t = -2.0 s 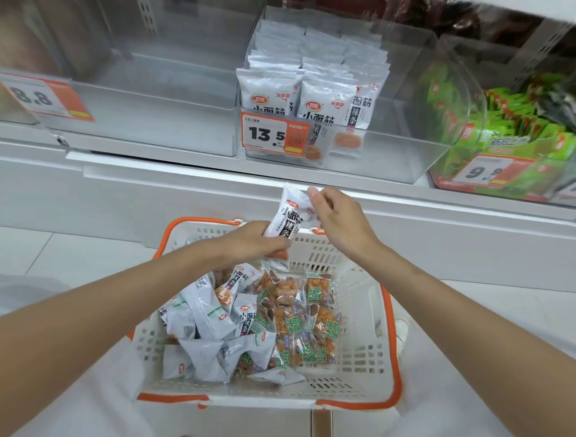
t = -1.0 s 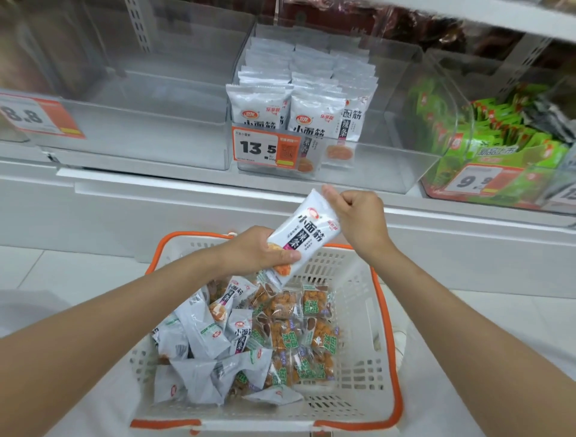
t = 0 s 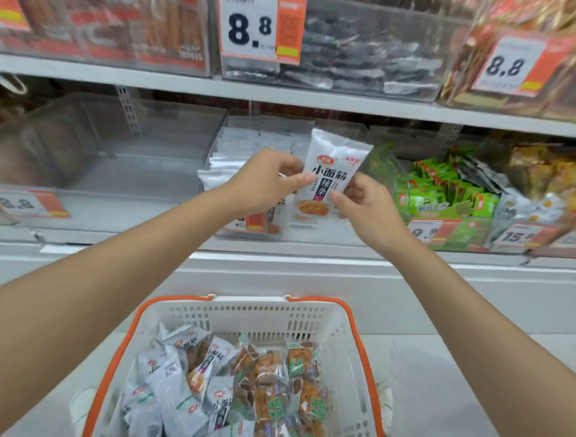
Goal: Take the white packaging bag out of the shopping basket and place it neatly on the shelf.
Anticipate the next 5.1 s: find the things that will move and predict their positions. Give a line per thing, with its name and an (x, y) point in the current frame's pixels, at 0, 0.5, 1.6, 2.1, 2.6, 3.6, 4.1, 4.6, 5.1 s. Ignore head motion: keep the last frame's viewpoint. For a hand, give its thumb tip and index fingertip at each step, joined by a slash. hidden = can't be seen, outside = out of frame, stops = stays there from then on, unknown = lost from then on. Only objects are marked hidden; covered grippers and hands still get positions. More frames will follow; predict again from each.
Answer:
white snack packet: (327, 176) (314, 185) (307, 197) stops
white snack packet: (177, 398) (177, 398) (177, 398) (177, 398) (189, 403) (262, 306) (270, 305) (261, 270) (338, 174)
left hand: (314, 174)/(314, 187) (306, 156)/(306, 154) (303, 176)/(305, 178) (203, 339)/(206, 342) (184, 394)/(195, 374) (268, 333)/(276, 323) (269, 330)/(279, 325) (266, 296)/(272, 279) (319, 185)/(329, 179)
right hand: (330, 194)/(328, 184) (320, 200)/(317, 201) (314, 204)/(317, 190) (258, 349)/(259, 341) (257, 365)/(261, 363) (288, 237)/(302, 273) (288, 236)/(305, 271) (268, 276)/(266, 275) (341, 190)/(340, 174)

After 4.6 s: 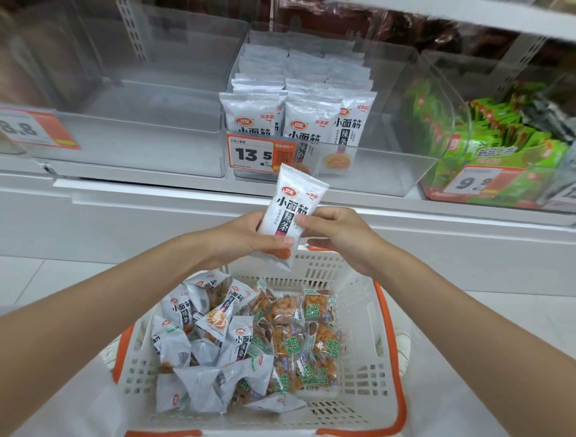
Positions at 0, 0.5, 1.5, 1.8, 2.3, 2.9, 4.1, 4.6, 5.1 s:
white snack packet: (291, 214) (408, 90) (351, 140) stops
white snack packet: (227, 309) (227, 309) (227, 309) (227, 309) (227, 309) (243, 309) (293, 267) (312, 219) (380, 105)
left hand: (295, 243)/(300, 225) (371, 113)/(384, 105) (347, 75)/(352, 82) (310, 184)/(315, 184) (223, 321)/(213, 314) (225, 317)/(224, 312) (296, 282)/(294, 275) (307, 253)/(307, 240) (366, 92)/(358, 63)
right hand: (297, 221)/(293, 221) (396, 121)/(399, 99) (364, 126)/(375, 116) (322, 203)/(319, 206) (297, 314)/(298, 322) (296, 307)/(303, 320) (307, 213)/(322, 246) (320, 230)/(316, 224) (382, 124)/(380, 105)

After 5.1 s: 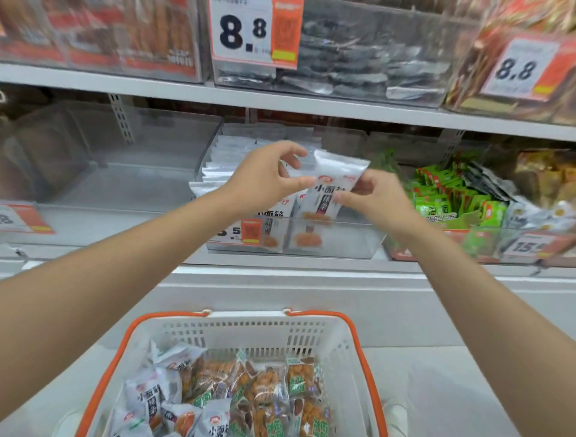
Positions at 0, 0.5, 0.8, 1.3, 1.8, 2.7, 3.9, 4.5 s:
white snack packet: (329, 187) (314, 214) stops
white snack packet: (214, 419) (214, 419) (214, 419) (214, 419) (214, 419) (259, 343) (267, 304) (297, 277)
left hand: (316, 178)/(309, 154) (313, 192)/(310, 181) (310, 196)/(306, 181) (307, 187)/(306, 174) (195, 402)/(195, 402) (242, 340)/(240, 326) (272, 339)/(262, 332) (291, 309)/(290, 292)
right hand: (336, 200)/(333, 184) (315, 211)/(325, 201) (314, 213)/(317, 210) (330, 216)/(337, 192) (253, 389)/(250, 393) (255, 303)/(254, 312) (273, 288)/(270, 294) (295, 301)/(294, 287)

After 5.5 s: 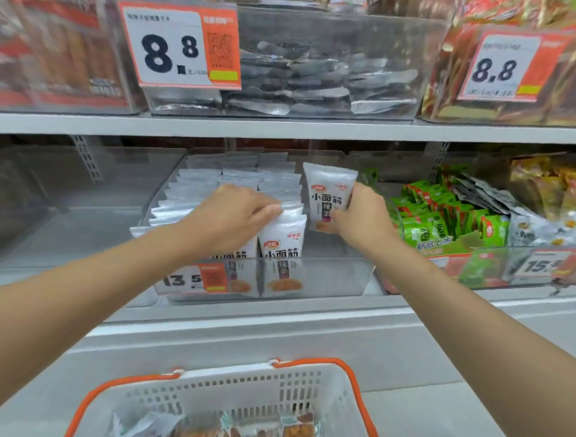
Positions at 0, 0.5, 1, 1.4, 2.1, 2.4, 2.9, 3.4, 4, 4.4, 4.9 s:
white snack packet: (328, 197) (314, 183) (304, 182) (304, 181) (301, 175) stops
white snack packet: outside outside outside outside outside outside outside outside (189, 396) (180, 409) (188, 393)
left hand: (282, 203)/(275, 214) (302, 176)/(297, 162) (292, 175)/(290, 159) (292, 176)/(289, 160) (276, 220)/(276, 212) (224, 381)/(223, 374) outside outside (193, 327)/(194, 354) (184, 330)/(187, 364) (187, 320)/(191, 355)
right hand: (339, 211)/(337, 199) (318, 190)/(318, 187) (304, 204)/(307, 202) (304, 206)/(308, 204) (321, 228)/(311, 212) (254, 363)/(245, 358) outside outside (169, 388)/(173, 403) outside outside/(187, 436)

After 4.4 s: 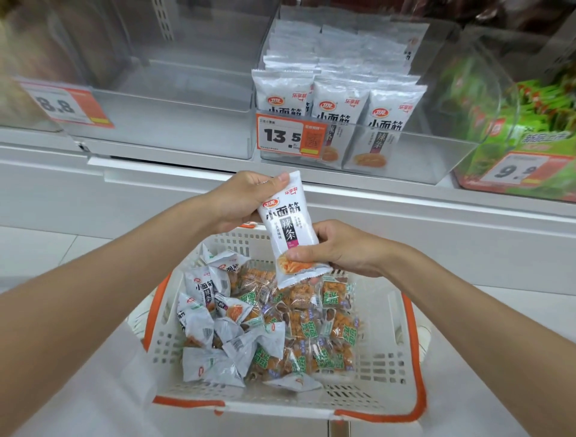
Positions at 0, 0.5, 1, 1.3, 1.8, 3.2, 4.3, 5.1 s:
white snack packet: (291, 229) (293, 222) (356, 172) (452, 79) (435, 77) (400, 67) (415, 49) (415, 49)
white snack packet: (203, 287) (203, 287) (203, 287) (203, 287) (203, 287) (203, 287) (203, 287) (224, 270)
left hand: (289, 177)/(291, 203) (290, 170)/(292, 198) (368, 157)/(360, 145) (444, 93)/(445, 74) (410, 46)/(409, 35) (395, 53)/(387, 36) (263, 234)/(269, 230) (217, 277)/(228, 275)
right hand: (287, 256)/(282, 250) (297, 271)/(287, 251) (354, 198)/(346, 183) (430, 124)/(434, 94) (426, 94)/(427, 93) (394, 87)/(392, 82) (314, 262)/(310, 258) (306, 291)/(300, 291)

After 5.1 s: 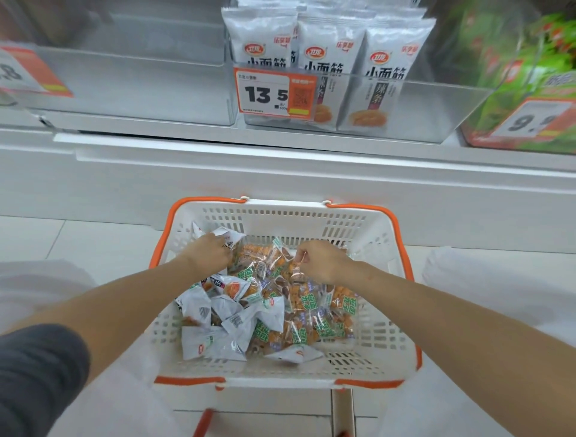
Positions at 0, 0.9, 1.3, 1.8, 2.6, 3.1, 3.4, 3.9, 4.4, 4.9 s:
white snack packet: (216, 248) (294, 196) (286, 196) (280, 181) (311, 175) (482, 11) outside (406, 18) (401, 11) outside
left hand: (210, 255)/(222, 253) (274, 166)/(279, 174) (264, 151)/(267, 176) (235, 151)/(226, 187) (306, 143)/(312, 137) (451, 3)/outside outside outside outside outside
right hand: (303, 265)/(297, 265) (296, 192)/(304, 201) (295, 180)/(301, 197) (300, 180)/(306, 213) (307, 183)/(306, 175) (435, 74)/(442, 55) (472, 28)/(480, 13) (410, 37)/(412, 29) (386, 47)/(393, 42) (424, 25)/(427, 9)

